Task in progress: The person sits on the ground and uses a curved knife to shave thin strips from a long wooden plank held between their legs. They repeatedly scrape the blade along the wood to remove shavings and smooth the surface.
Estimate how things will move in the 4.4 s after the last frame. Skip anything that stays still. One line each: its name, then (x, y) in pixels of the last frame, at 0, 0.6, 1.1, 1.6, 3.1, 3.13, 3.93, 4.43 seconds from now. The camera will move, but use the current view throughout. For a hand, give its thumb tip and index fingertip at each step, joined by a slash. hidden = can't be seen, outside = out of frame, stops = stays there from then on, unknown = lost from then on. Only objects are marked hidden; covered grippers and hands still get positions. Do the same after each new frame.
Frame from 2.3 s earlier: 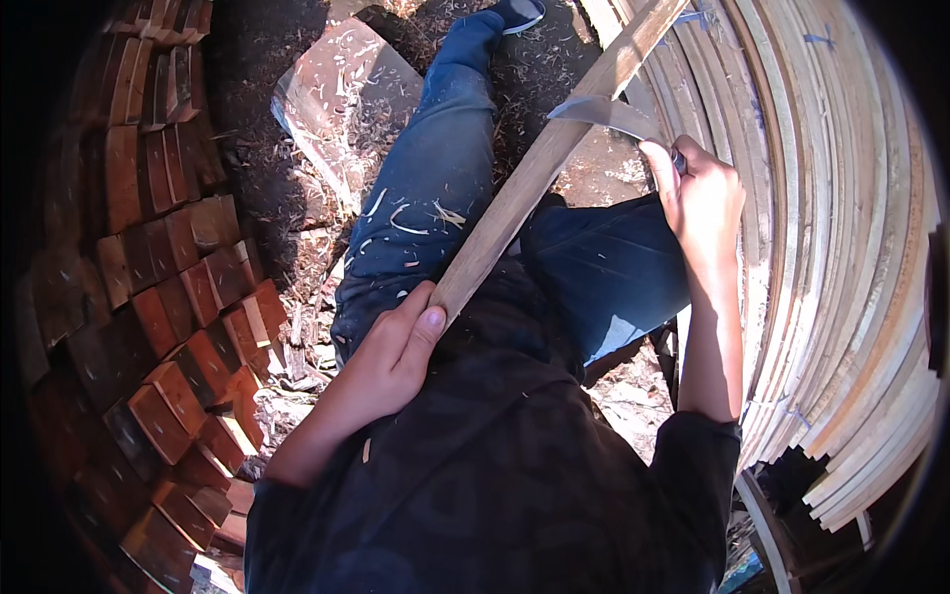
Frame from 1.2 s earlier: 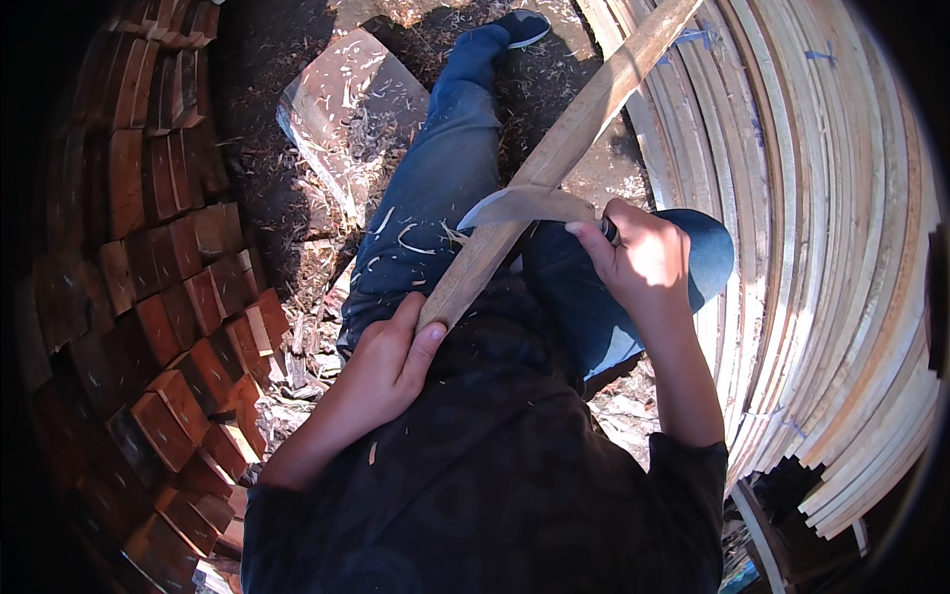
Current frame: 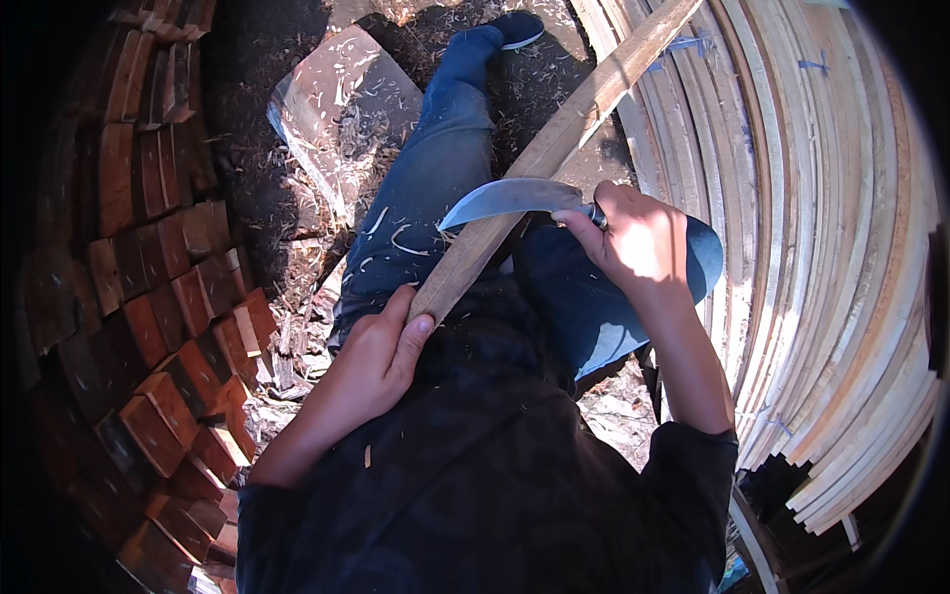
long wooden stick: (543, 159) (547, 160) (540, 168) (534, 131) (562, 88) (557, 98) (572, 89) (570, 102)
curved knife: (534, 195) (547, 184) (668, 87) (605, 108) (631, 79) (605, 96) (593, 112) (599, 126)
left hand: (425, 316)/(416, 304) (421, 330)/(415, 323) (419, 333)/(413, 322) (395, 321)/(399, 313) (389, 316)/(411, 311) (389, 317)/(411, 311) (404, 325)/(412, 310) (396, 333)/(402, 332)
right hand: (556, 211)/(609, 211) (566, 200)/(617, 202) (675, 112)/(690, 145) (614, 135)/(638, 156) (641, 106)/(660, 138) (623, 120)/(646, 147) (602, 129)/(642, 146) (616, 141)/(645, 162)

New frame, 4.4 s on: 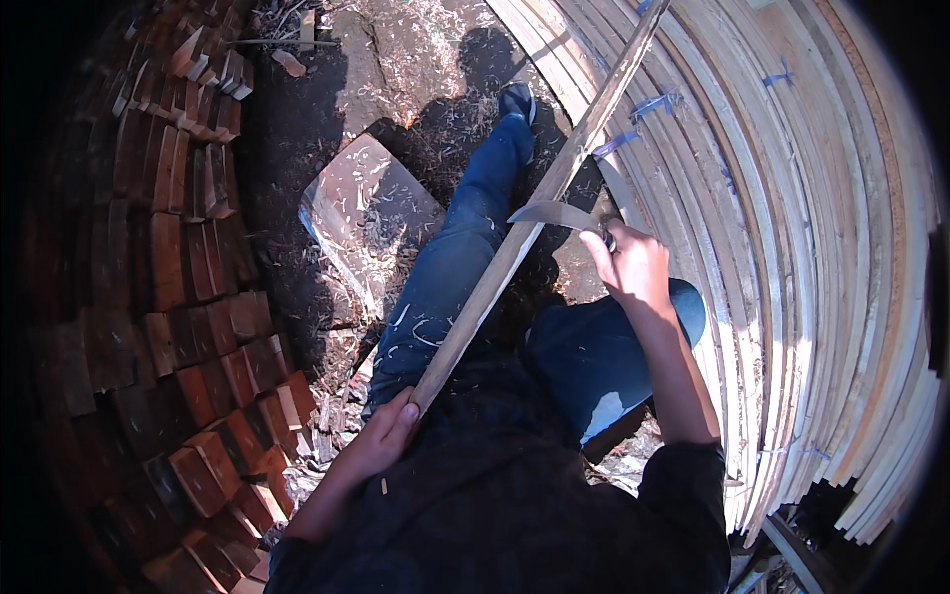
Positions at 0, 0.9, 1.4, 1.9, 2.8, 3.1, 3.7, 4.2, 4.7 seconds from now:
long wooden stick: (543, 200) (530, 220) (514, 252) (511, 264) (501, 275) (485, 282) (496, 280) (507, 262) (537, 288)
curved knife: (570, 217) (587, 184) (556, 228) (559, 236) (586, 223) (567, 212) (684, 160) (604, 198) (581, 232)
left hand: (414, 406)/(422, 406) (415, 406)/(417, 405) (416, 409)/(416, 402) (415, 411)/(417, 402) (408, 412)/(414, 410) (407, 412)/(410, 405) (401, 420)/(410, 414) (411, 397)/(442, 403) (456, 411)/(491, 394)
right hand: (584, 229)/(617, 240) (600, 208)/(628, 227) (565, 255)/(578, 269) (567, 259)/(581, 275) (597, 239)/(611, 265) (571, 234)/(594, 246) (689, 183)/(691, 224) (586, 243)/(595, 242) (578, 266)/(584, 268)

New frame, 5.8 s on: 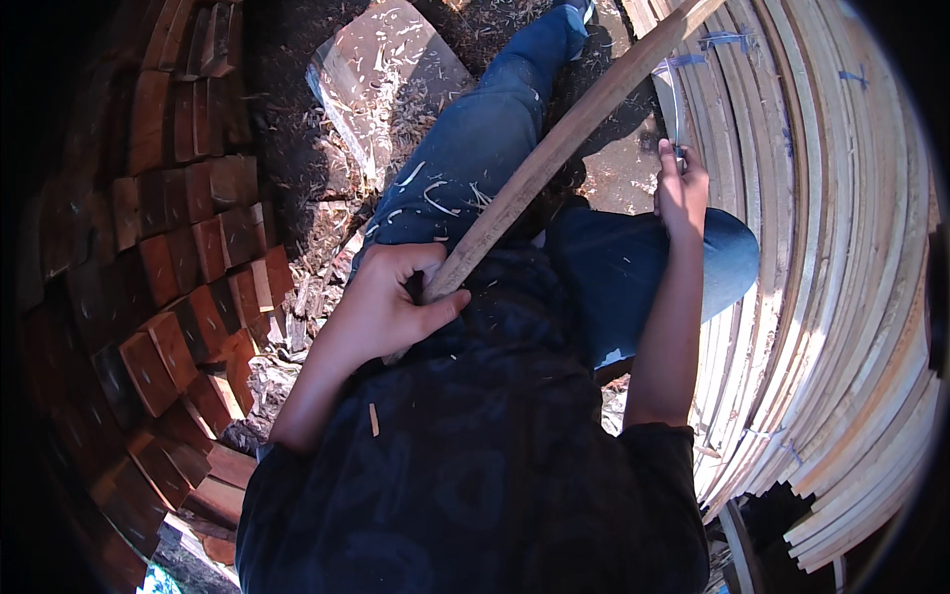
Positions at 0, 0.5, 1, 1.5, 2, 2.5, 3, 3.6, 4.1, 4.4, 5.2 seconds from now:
long wooden stick: (549, 156) (554, 165) (552, 168) (542, 184) (538, 169) (536, 162) (541, 171) (531, 169) (528, 163) (530, 166) (541, 160)
curved knife: (678, 119) (515, 199) (534, 205) (567, 163) (586, 117) (582, 110) (554, 146) (572, 137) (621, 100) (578, 120) (551, 133)
left hand: (461, 298)/(435, 288) (478, 293)/(450, 277) (475, 299)/(447, 270) (470, 303)/(443, 280) (461, 298)/(434, 276) (457, 292)/(429, 273) (450, 303)/(426, 281) (438, 305)/(415, 287) (447, 296)/(421, 278) (443, 299)/(418, 281) (442, 305)/(421, 279)
right hand: (662, 145)/(663, 154) (541, 237)/(567, 251) (581, 218)/(622, 234) (589, 194)/(630, 222) (583, 171)/(632, 194) (598, 149)/(638, 170) (589, 164)/(627, 188) (589, 170)/(626, 204) (625, 131)/(658, 151) (589, 154)/(627, 173) (573, 161)/(620, 180)

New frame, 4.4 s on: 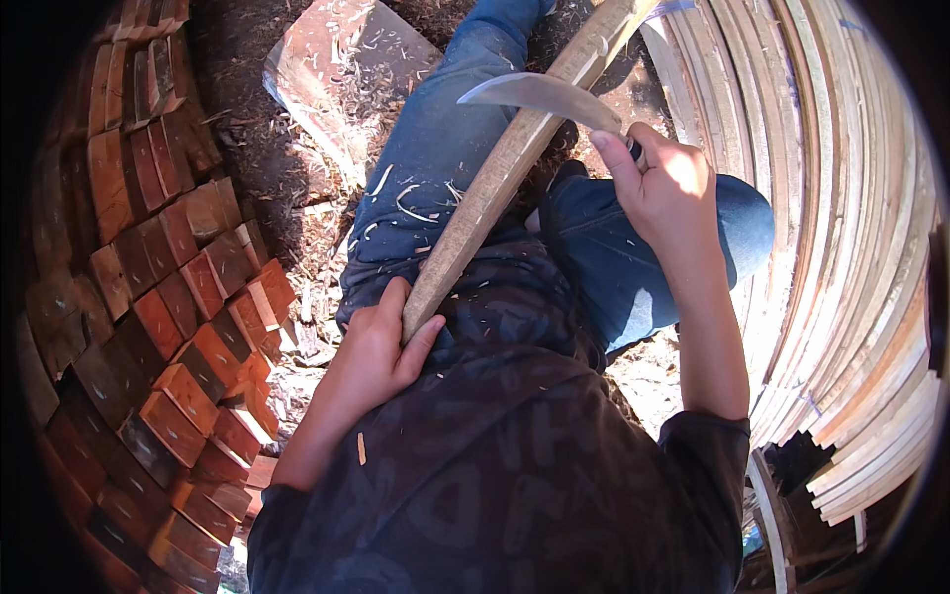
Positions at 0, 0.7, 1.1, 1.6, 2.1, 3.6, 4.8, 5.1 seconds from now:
long wooden stick: (512, 156) (524, 147) (511, 153) (496, 153) (501, 136) (512, 110) (502, 122) (495, 123)
curved knife: (561, 98) (531, 118) (533, 98) (689, 22) (635, 16) (549, 48) (607, 4) (570, 22)
left hand: (438, 319)/(409, 301) (437, 325)/(412, 298) (436, 315)/(405, 296) (418, 337)/(398, 305) (419, 330)/(394, 301) (415, 308)/(392, 305) (395, 321)/(372, 323) (392, 332)/(373, 315)
right hand: (579, 139)/(625, 152) (560, 151)/(617, 163) (574, 120)/(629, 136) (669, 50)/(695, 81) (657, 51)/(682, 78) (608, 102)/(627, 76) (633, 65)/(666, 76) (608, 65)/(653, 80)

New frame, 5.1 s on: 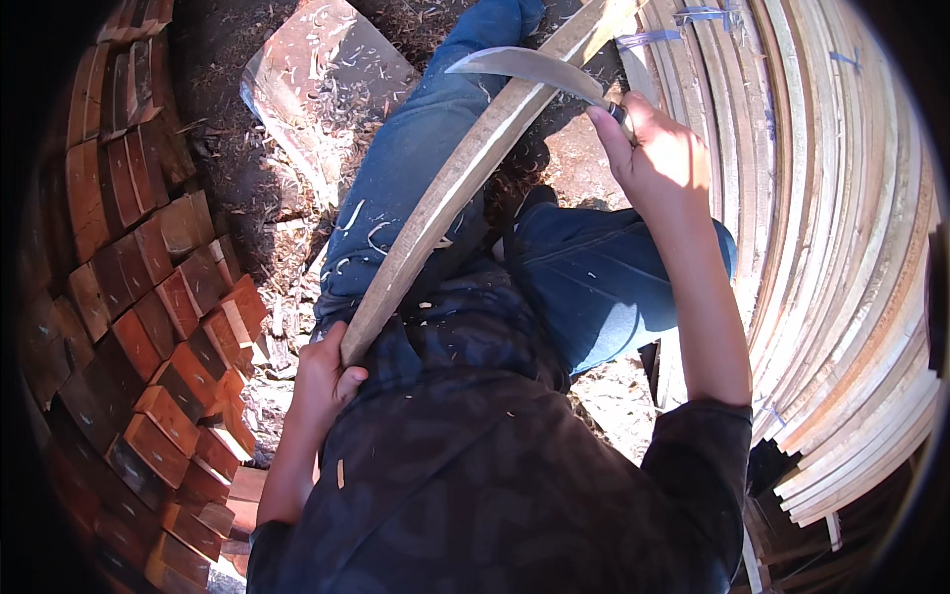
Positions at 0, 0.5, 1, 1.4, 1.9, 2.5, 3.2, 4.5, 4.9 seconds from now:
long wooden stick: (469, 166) (489, 166) (482, 154) (505, 150) (477, 160) (491, 146) (502, 132) (506, 127) (509, 143)
curved knife: (552, 71) (581, 80) (556, 86) (560, 93) (616, 26) (597, 38) (712, 2) (609, 143) (569, 161)
left hand: (370, 372)/(349, 349) (328, 338)/(338, 351) (340, 355)/(340, 364) (366, 361)/(347, 365) (367, 365)/(350, 363) (367, 363)/(347, 366) (364, 361)/(345, 364) (361, 362)/(347, 366) (376, 382)/(338, 384)
right hand: (586, 121)/(629, 134) (605, 126)/(619, 126) (594, 129)/(626, 140) (603, 121)/(648, 143) (641, 81)/(671, 107) (640, 75)/(677, 93) (704, 26)/(728, 57) (593, 177)/(595, 196) (520, 215)/(514, 211)

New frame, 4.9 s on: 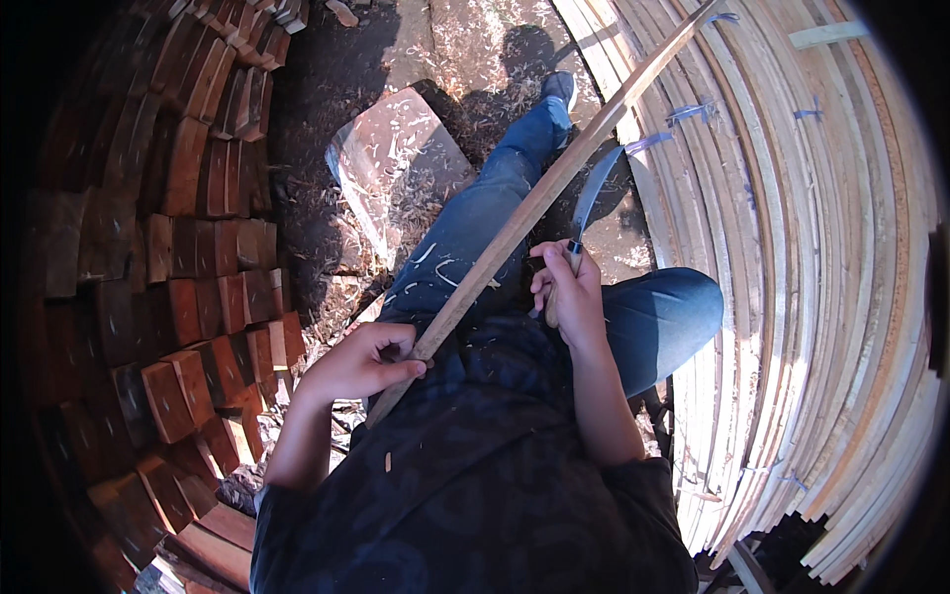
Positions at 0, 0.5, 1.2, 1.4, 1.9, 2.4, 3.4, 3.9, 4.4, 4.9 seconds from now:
long wooden stick: (545, 193) (525, 211) (502, 215) (502, 231) (506, 250) (520, 245) (530, 242) (519, 240) (521, 241) (513, 247)
curved knife: (583, 211) (569, 238) (512, 269) (492, 279) (481, 297) (525, 269) (538, 254) (522, 247) (524, 244) (517, 248)
left hand: (423, 369)/(389, 366) (426, 374)/(415, 346) (438, 386)/(422, 356) (453, 389)/(421, 374) (465, 384)/(429, 379) (465, 380)/(432, 377) (466, 379)/(444, 367) (468, 376)/(432, 372) stops
right hand: (550, 247)/(546, 249) (545, 279)/(543, 289) (526, 301)/(533, 309) (516, 315)/(535, 314) (504, 326)/(532, 324) (544, 297)/(570, 304) (558, 276)/(586, 283) (541, 293)/(560, 292) (539, 296)/(546, 299) (536, 291)/(532, 312)

